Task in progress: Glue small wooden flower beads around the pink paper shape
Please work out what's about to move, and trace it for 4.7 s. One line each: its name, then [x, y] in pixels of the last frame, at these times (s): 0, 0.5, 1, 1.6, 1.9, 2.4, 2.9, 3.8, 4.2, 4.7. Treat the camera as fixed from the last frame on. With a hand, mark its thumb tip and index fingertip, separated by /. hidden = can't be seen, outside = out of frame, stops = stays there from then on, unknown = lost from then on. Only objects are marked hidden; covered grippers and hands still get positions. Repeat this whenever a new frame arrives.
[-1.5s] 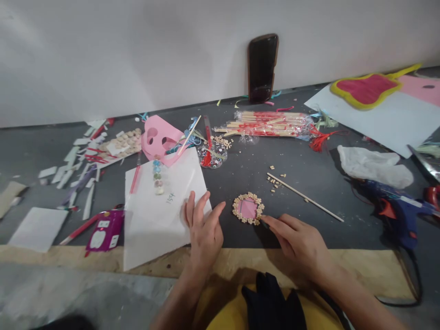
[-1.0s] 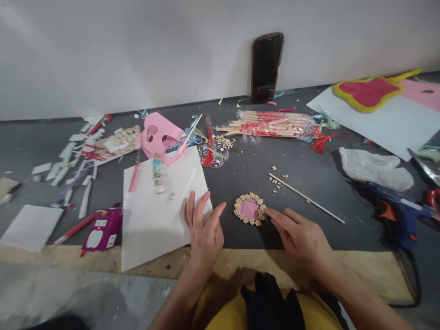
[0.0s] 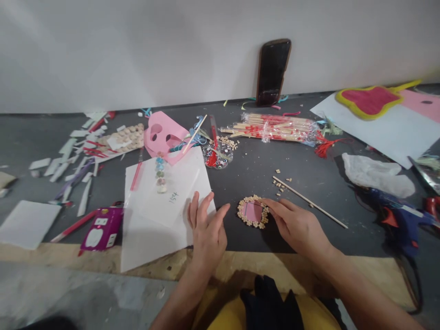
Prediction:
blue hot glue gun: [401, 214] [401, 214] [401, 214] [401, 214] [401, 214] [401, 214] [401, 214] [438, 230] outside outside
crumpled white tissue: [377, 175] [377, 175] [377, 175] [377, 175] [377, 175] [377, 175] [377, 175] [377, 175] [377, 182] [358, 188]
right hand: [275, 209]/[262, 200] [273, 208]/[261, 199] [271, 206]/[256, 197] [278, 203]/[272, 202] [296, 206]/[300, 214] [363, 230]/[365, 253] [399, 249]/[390, 234] outside/[436, 236] outside outside

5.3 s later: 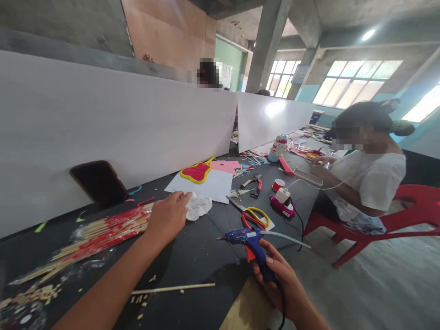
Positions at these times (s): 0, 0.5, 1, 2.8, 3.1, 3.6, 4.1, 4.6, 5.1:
blue hot glue gun: [250, 240] [241, 231] [246, 238] hidden [226, 243] stops
left hand: [184, 206]/[191, 193] [140, 216]/[149, 200] [130, 242]/[141, 216] outside outside outside outside outside outside
right hand: [265, 257]/[258, 241] [245, 246]/[242, 235] [253, 260]/[250, 244] unknown

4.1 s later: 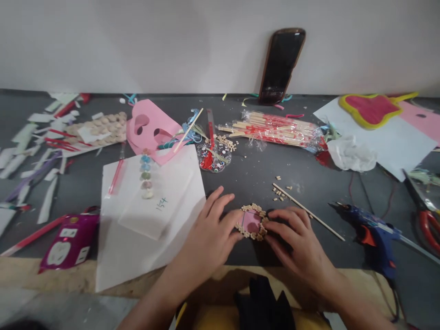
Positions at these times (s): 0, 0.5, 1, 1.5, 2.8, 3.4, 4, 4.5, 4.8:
left hand: [237, 229]/[243, 216] [238, 220]/[239, 209] [238, 214]/[238, 209] stops
right hand: [272, 232]/[263, 223] [262, 228]/[254, 217] [249, 209]/[243, 203] [256, 206]/[250, 204] [257, 206]/[251, 203] [257, 209]/[251, 206] [250, 209]/[246, 207] [249, 211]/[245, 207] [250, 211]/[249, 210]

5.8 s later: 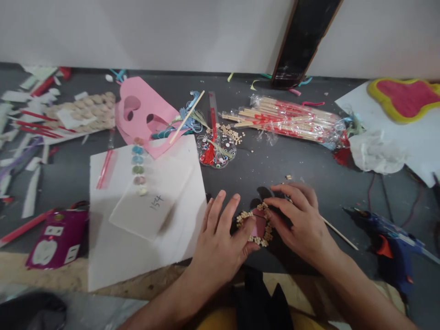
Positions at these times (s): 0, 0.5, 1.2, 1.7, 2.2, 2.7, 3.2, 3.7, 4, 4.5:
left hand: [260, 243]/[254, 218] [260, 242]/[253, 217] [259, 243]/[253, 217] [259, 242]/[252, 217] [258, 242]/[252, 217] [262, 254]/[256, 221] [259, 264]/[257, 219] [258, 260]/[255, 217] unknown
right hand: [271, 208]/[266, 202] [265, 208]/[259, 205] [263, 209]/[259, 204] [261, 211]/[254, 208] [261, 212]/[254, 206] [283, 211]/[275, 205] [269, 227]/[260, 216] [266, 227]/[259, 221] [266, 227]/[258, 220] [268, 227]/[258, 217]

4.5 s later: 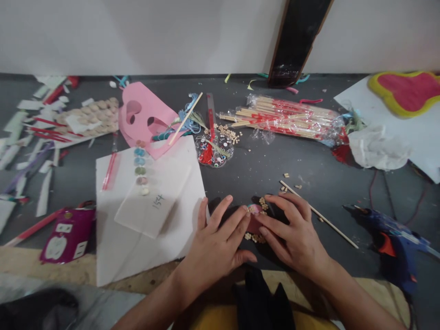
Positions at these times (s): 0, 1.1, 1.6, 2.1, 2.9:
left hand: [258, 257]/[250, 216] [255, 254]/[249, 215] [255, 253]/[248, 214] [256, 253]/[248, 214] [233, 225]/[236, 214]
right hand: [265, 224]/[255, 215] [264, 201]/[266, 199] [259, 205]/[259, 206] [258, 206]/[258, 204] [266, 231]/[257, 224]

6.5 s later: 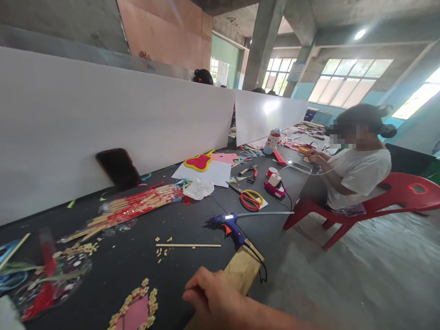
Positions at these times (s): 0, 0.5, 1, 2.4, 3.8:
right hand: [188, 295]/[188, 293] [189, 279]/[205, 288] [190, 261]/[209, 274] [163, 267]/[143, 284] outside/[130, 307]

